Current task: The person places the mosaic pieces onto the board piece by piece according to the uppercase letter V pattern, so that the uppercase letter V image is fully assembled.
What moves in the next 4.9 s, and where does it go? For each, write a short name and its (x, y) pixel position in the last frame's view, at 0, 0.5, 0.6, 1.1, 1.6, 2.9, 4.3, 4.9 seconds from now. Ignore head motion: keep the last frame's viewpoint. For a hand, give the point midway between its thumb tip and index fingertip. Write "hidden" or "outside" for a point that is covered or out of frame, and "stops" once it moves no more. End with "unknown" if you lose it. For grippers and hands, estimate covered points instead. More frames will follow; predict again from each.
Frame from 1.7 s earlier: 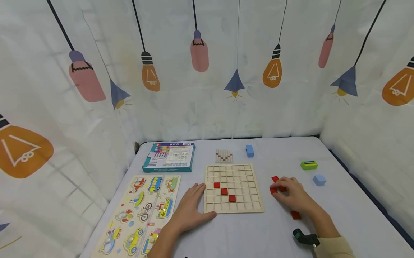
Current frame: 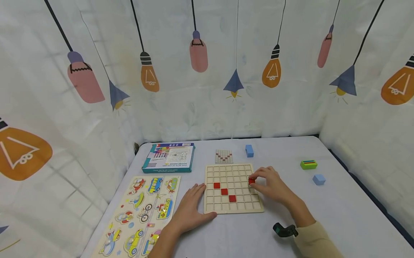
red square mosaic tile: (252, 181) (242, 183) (240, 183) (234, 183) (226, 181) (212, 179) stops
right hand: (244, 185) (234, 185) (232, 185) (225, 185) (217, 184) (203, 182) (207, 183) (216, 184)

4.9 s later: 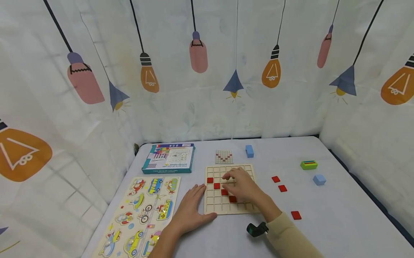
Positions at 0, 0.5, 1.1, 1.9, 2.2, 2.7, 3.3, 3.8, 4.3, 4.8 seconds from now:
red square mosaic tile: (276, 179) (276, 179) (276, 179) (276, 179) (276, 179) (276, 179) (276, 178) (273, 179) (267, 181) (261, 183)
right hand: (216, 185) (223, 185) (235, 183) (254, 181) (259, 180) (266, 180) (268, 181) (266, 182) (260, 184) (253, 186)

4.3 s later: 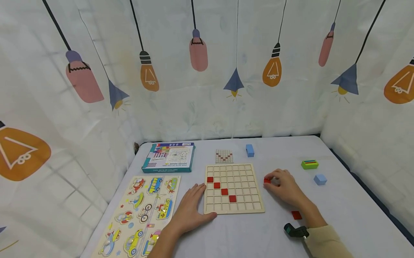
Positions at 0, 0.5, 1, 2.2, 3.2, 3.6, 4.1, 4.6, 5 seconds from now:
red square mosaic tile: (267, 181) (261, 182) (257, 183) (242, 188) (239, 190) stops
right hand: (260, 184) (253, 185) (249, 187) (233, 192) (230, 194) (231, 194) (237, 191) (247, 189) (256, 188)

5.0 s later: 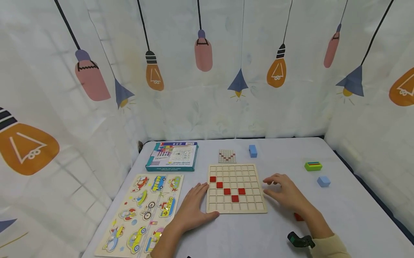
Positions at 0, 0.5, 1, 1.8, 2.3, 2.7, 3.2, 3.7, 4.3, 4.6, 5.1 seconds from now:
red square mosaic tile: (285, 188) (285, 188) (285, 188) (285, 188) (285, 188) (281, 187) (278, 185) (270, 182) (259, 182) (256, 182) (250, 183)
right hand: (258, 188) (266, 188) (273, 189) (277, 191) (277, 192) (273, 191) (270, 188) (263, 186) (252, 185) (248, 185) (242, 185)

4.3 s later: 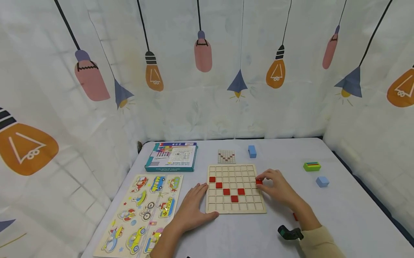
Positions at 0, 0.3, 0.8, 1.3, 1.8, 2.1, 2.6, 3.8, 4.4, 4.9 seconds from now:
red square mosaic tile: (259, 182) (255, 182) (249, 183) stops
right hand: (251, 185) (247, 185) (241, 185) (239, 187) (239, 187) (241, 187) (246, 190) (269, 203) (283, 214) (289, 221)

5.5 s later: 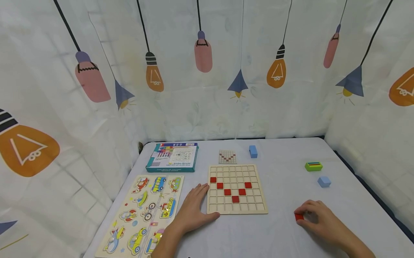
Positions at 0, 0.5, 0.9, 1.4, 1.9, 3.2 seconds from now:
red square mosaic tile: (299, 216) (293, 212) (287, 209) (277, 202) (270, 194) hidden
right hand: (292, 222) (285, 218) (279, 213) (269, 206) (263, 198) unknown

